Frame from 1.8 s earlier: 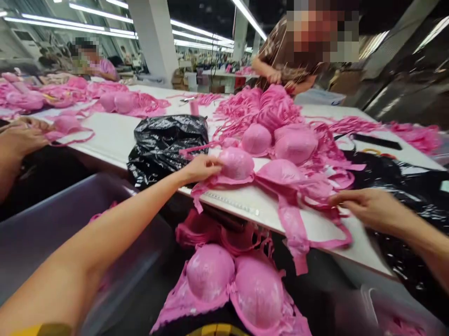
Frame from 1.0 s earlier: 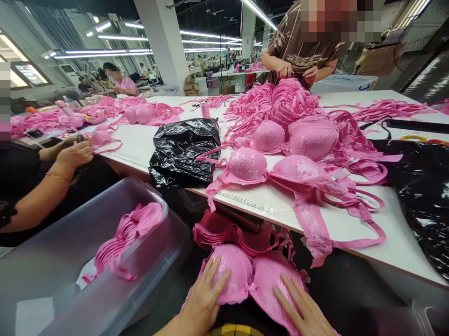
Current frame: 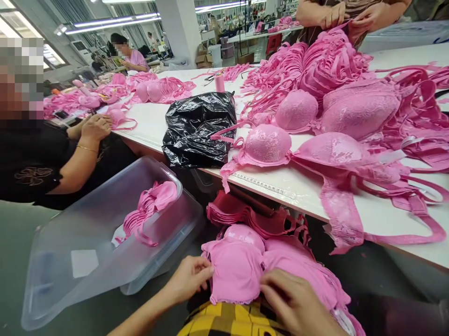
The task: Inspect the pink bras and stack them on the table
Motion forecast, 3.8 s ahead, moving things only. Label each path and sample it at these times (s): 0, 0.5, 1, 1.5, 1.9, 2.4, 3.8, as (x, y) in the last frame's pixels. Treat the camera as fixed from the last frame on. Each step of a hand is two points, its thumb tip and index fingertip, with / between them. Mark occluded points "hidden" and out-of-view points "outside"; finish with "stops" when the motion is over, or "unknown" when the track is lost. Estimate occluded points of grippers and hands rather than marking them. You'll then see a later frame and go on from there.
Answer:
pink lace bra: (264, 269) (266, 272) (267, 271) (264, 272) (265, 277) (265, 281) (268, 270)
left hand: (217, 266)/(213, 276) (226, 281)/(218, 287) (222, 270)/(213, 284) (233, 267)/(233, 266) (231, 264)/(233, 254) (229, 264)/(233, 256) (263, 271)/(275, 259)
right hand: (267, 284)/(263, 292) (231, 276)/(227, 276) (227, 277)/(229, 287) (249, 254)/(244, 243) (246, 254)/(251, 256) (244, 255)/(244, 258) (332, 314)/(322, 279)

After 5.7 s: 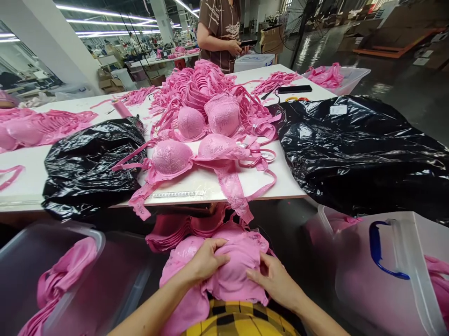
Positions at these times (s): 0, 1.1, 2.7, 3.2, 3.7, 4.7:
left hand: (231, 261)/(230, 258) (226, 249)/(219, 251) (222, 290)/(222, 269) (221, 273)/(219, 266) (218, 264)/(214, 266) (213, 265)/(220, 266)
right hand: (246, 268)/(249, 273) (249, 259)/(252, 265) (243, 259)/(243, 255) (238, 254)/(241, 248) (235, 257)/(234, 252) (233, 257)/(235, 247)

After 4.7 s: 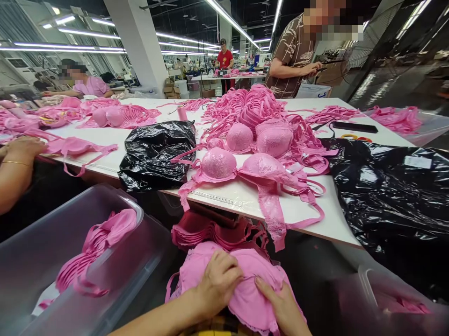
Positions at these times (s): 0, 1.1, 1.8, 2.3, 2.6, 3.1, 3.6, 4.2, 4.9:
pink lace bra: (228, 287) (219, 294) (234, 275) (247, 103) (236, 163) (244, 164) stops
pink lace bra: hidden hidden (213, 264) (213, 264) (213, 264) (213, 264) (227, 267) (226, 254) (223, 276)
left hand: (238, 274)/(243, 279) (242, 277)/(240, 272) (180, 308)/(193, 288) (173, 82)/(180, 92) (199, 151)/(204, 157) (197, 170)/(207, 168) (203, 297)/(216, 273) (191, 241)/(204, 237) (235, 269)/(234, 271)
right hand: (257, 275)/(257, 267) (259, 293)/(253, 268) unknown

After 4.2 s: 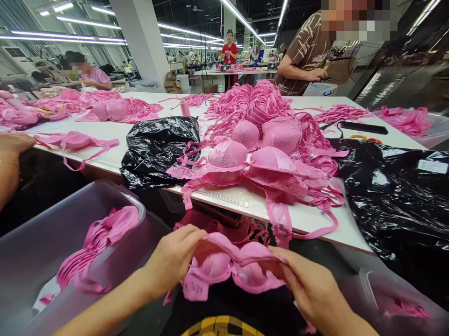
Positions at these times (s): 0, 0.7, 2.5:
pink lace bra: (234, 259) (229, 280) (233, 277)
left hand: (195, 243)/(208, 239) (239, 272)/(237, 273) (249, 262)/(245, 257)
right hand: (279, 265)/(265, 256) (258, 269)/(263, 275) (252, 279)/(259, 285)

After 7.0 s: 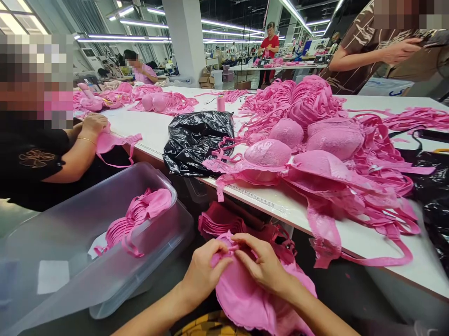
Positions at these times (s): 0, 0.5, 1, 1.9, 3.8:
pink lace bra: (256, 289) (253, 291) (253, 290) (255, 287) (247, 288)
right hand: (239, 251)/(231, 239) (253, 274)/(251, 268) (259, 281)/(250, 281) (267, 276)/(265, 257) (263, 289)/(254, 290)

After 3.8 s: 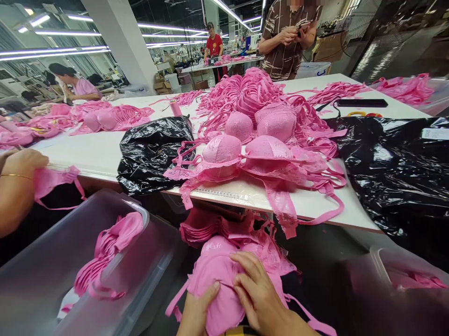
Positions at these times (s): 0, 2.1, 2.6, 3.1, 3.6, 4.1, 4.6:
pink lace bra: (230, 287) (231, 281) (230, 278) (229, 277) (231, 278) (233, 279) (240, 274)
left hand: (222, 280)/(218, 260) (223, 283)/(217, 261) (215, 284)/(214, 281) (208, 274)/(211, 278) (214, 271)/(213, 274) (216, 277)/(211, 279) (220, 277)/(214, 286)
right hand: (244, 283)/(235, 288) (239, 276)/(236, 273) (234, 265)/(231, 254) (232, 268)/(229, 251) (235, 263)/(230, 253) (236, 259)/(229, 247) (220, 284)/(227, 291)

